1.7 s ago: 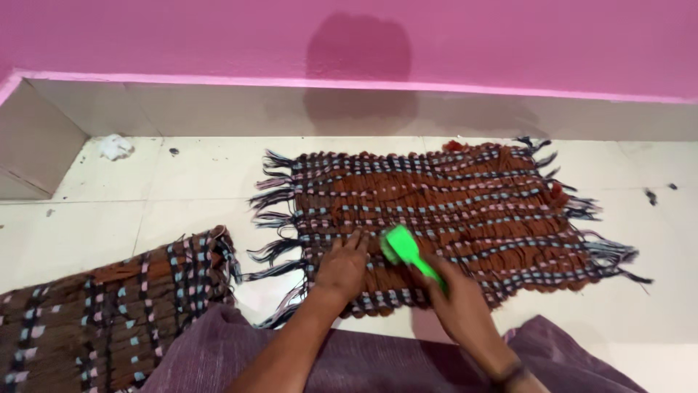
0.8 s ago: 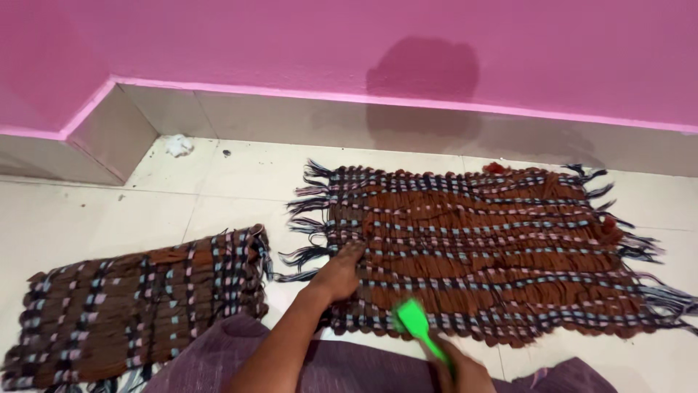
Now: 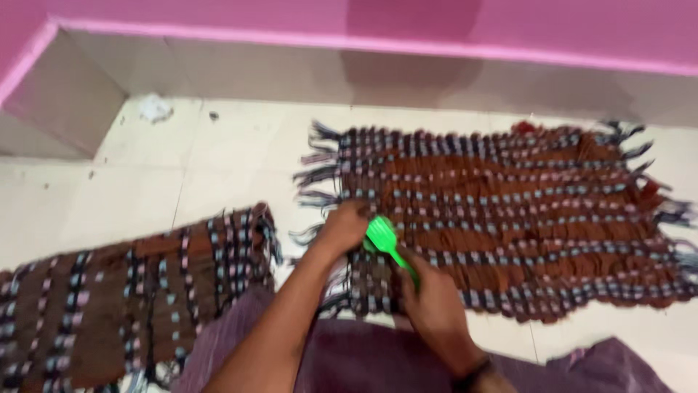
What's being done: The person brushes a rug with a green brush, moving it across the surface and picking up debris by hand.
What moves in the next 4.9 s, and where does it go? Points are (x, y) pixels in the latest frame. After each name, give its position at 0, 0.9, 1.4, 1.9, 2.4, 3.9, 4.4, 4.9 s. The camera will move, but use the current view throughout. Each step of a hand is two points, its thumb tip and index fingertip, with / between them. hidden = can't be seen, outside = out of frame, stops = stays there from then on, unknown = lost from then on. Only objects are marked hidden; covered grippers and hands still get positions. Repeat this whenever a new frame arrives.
green scrub brush: (389, 245) (401, 282) (416, 252) (429, 266) (461, 277) (435, 130) (429, 161) (402, 167)
left hand: (363, 214)/(370, 202) (364, 216)/(361, 215) (369, 224)/(377, 217) (382, 243)/(385, 213) (395, 251)/(404, 220) (383, 222)/(379, 216) (401, 241)/(383, 219) (403, 229)/(379, 186)
right hand: (406, 275)/(406, 256) (420, 320)/(417, 292) (433, 287)/(433, 260) (446, 299)/(448, 273) (479, 296)/(485, 277) (446, 144)/(446, 143) (446, 175)/(445, 170) (423, 184)/(424, 178)

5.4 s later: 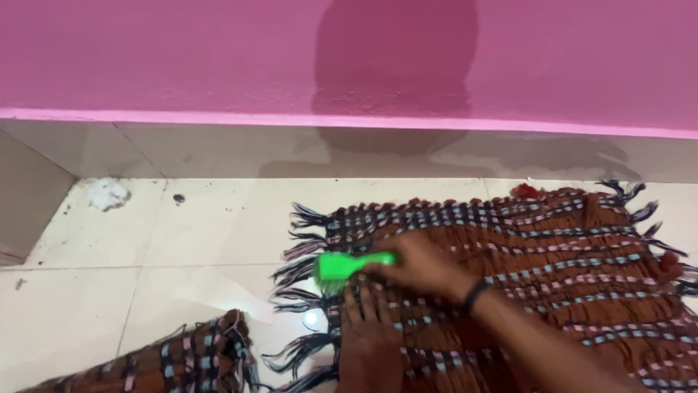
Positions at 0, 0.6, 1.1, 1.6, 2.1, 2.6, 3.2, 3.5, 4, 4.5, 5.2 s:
green scrub brush: (351, 264) (435, 212) (239, 254) (256, 238) (434, 207) (519, 218) (464, 241) (476, 247) (458, 256) (454, 257) (414, 278)
left hand: (402, 343)/(381, 295) (401, 328)/(374, 291) (394, 311)/(373, 282) (397, 317)/(373, 278) (391, 334)/(371, 281) (389, 338)/(367, 276) (380, 333)/(373, 270) (369, 331)/(366, 273) (358, 321)/(357, 275) (355, 319)/(356, 278) (347, 316)/(359, 272)
right hand: (377, 261)/(375, 253) (448, 224)/(454, 217) (255, 256)/(269, 245) (272, 247)/(285, 245) (441, 235)/(438, 238) (524, 244)/(531, 233) (482, 273)/(490, 263) (497, 263)/(495, 263) (480, 278)/(471, 278) (475, 279)/(471, 279) (431, 307)/(437, 293)

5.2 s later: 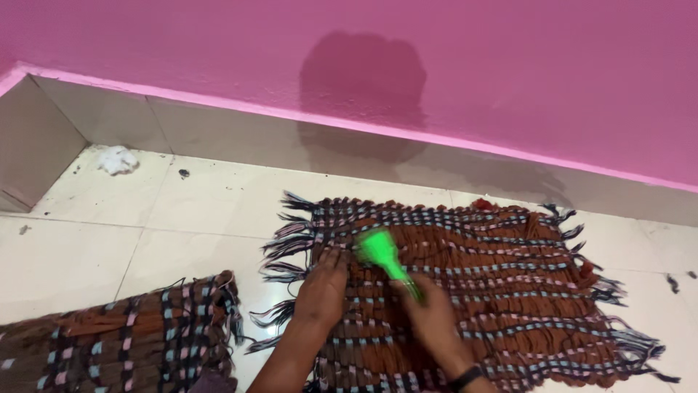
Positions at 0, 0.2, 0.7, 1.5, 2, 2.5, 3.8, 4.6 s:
green scrub brush: (388, 260) (425, 247) (436, 274) (393, 298) (367, 265) (379, 287) (360, 258) (348, 288)
left hand: (327, 285)/(342, 249) (333, 294)/(341, 252) (327, 279)/(339, 251) (348, 255)/(360, 248) (335, 253)/(334, 237) (330, 267)/(329, 263) (318, 232)/(319, 223) (324, 269)/(328, 248)
right hand: (400, 284)/(406, 275) (441, 270)/(437, 276) (453, 296)/(448, 303) (405, 314)/(392, 323) (383, 287)/(382, 275) (397, 314)/(403, 299) (376, 287)/(381, 263) (358, 318)/(358, 296)

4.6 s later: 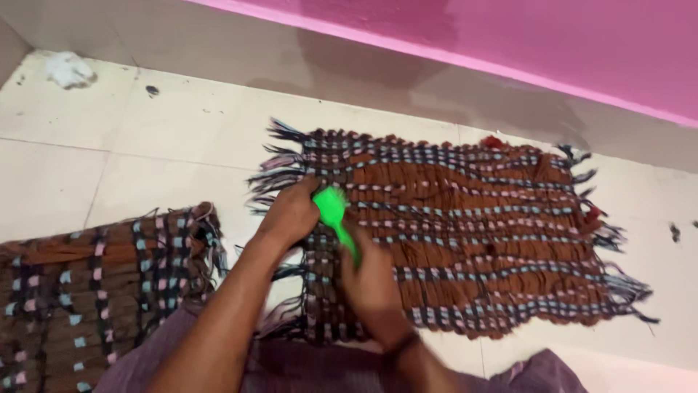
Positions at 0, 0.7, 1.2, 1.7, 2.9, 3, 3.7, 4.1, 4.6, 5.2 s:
green scrub brush: (336, 218) (337, 320) (367, 192) (366, 235) (387, 328) (396, 315) (423, 251) (424, 330) (438, 330) (474, 327)
left hand: (312, 200)/(317, 180) (314, 201)/(318, 194) (340, 252)/(338, 190) (320, 216)/(328, 207) (333, 259)/(343, 209) (340, 288)/(341, 212) (346, 266)/(360, 219) (347, 267)/(358, 219) (349, 268)/(368, 223) (460, 310)/(454, 294)
right hand: (346, 248)/(346, 226) (356, 337)/(354, 307) (380, 225)/(380, 204) (377, 265)/(377, 242) (402, 350)/(404, 322) (415, 340)/(418, 312) (438, 283)/(438, 258) (441, 358)/(442, 333) (457, 363)/(451, 335) (472, 334)/(479, 363)

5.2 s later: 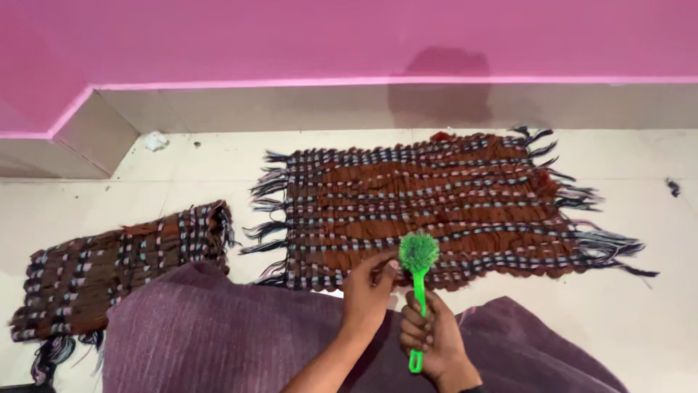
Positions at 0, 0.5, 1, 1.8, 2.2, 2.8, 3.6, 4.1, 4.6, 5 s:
green scrub brush: (419, 282) (475, 265) (625, 237) (673, 263) (452, 184) (372, 249) (399, 254) (414, 266) (430, 277) (411, 221)
left hand: (392, 261)/(392, 252) (502, 247)/(503, 227) (651, 207)/(641, 197) (676, 176)/(661, 176) (446, 199)/(442, 206) (366, 263)/(363, 263) (394, 262)/(392, 270) (401, 282)/(406, 298) (416, 285)/(417, 304) (405, 240)/(410, 259)
right hand: (421, 290)/(422, 309) (469, 275)/(472, 300) (636, 251)/(600, 263) (651, 276)/(639, 275) (461, 264)/(465, 245) (405, 283)/(432, 250) (446, 318)/(459, 264) (451, 329)/(452, 268) (448, 322)/(453, 260) (454, 304)/(472, 252)

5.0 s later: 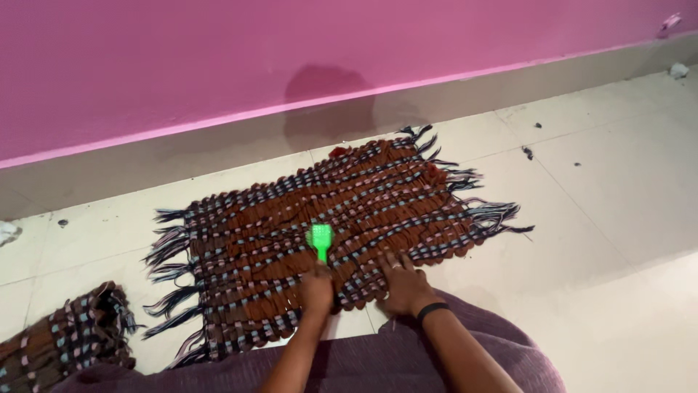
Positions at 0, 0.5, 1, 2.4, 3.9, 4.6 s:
green scrub brush: (322, 243) (331, 247) (339, 260) (358, 240) (386, 253) (397, 265)
left hand: (321, 263)/(331, 280) (330, 268)/(343, 284) (339, 282)/(348, 296) (356, 258)/(361, 276) (380, 277)/(389, 300) (398, 282)/(397, 297)
right hand: (378, 309)/(382, 256) (384, 320)/(380, 259) (383, 319)/(378, 260) (388, 315)/(381, 258) (412, 284)/(417, 239) (439, 274)/(430, 246)

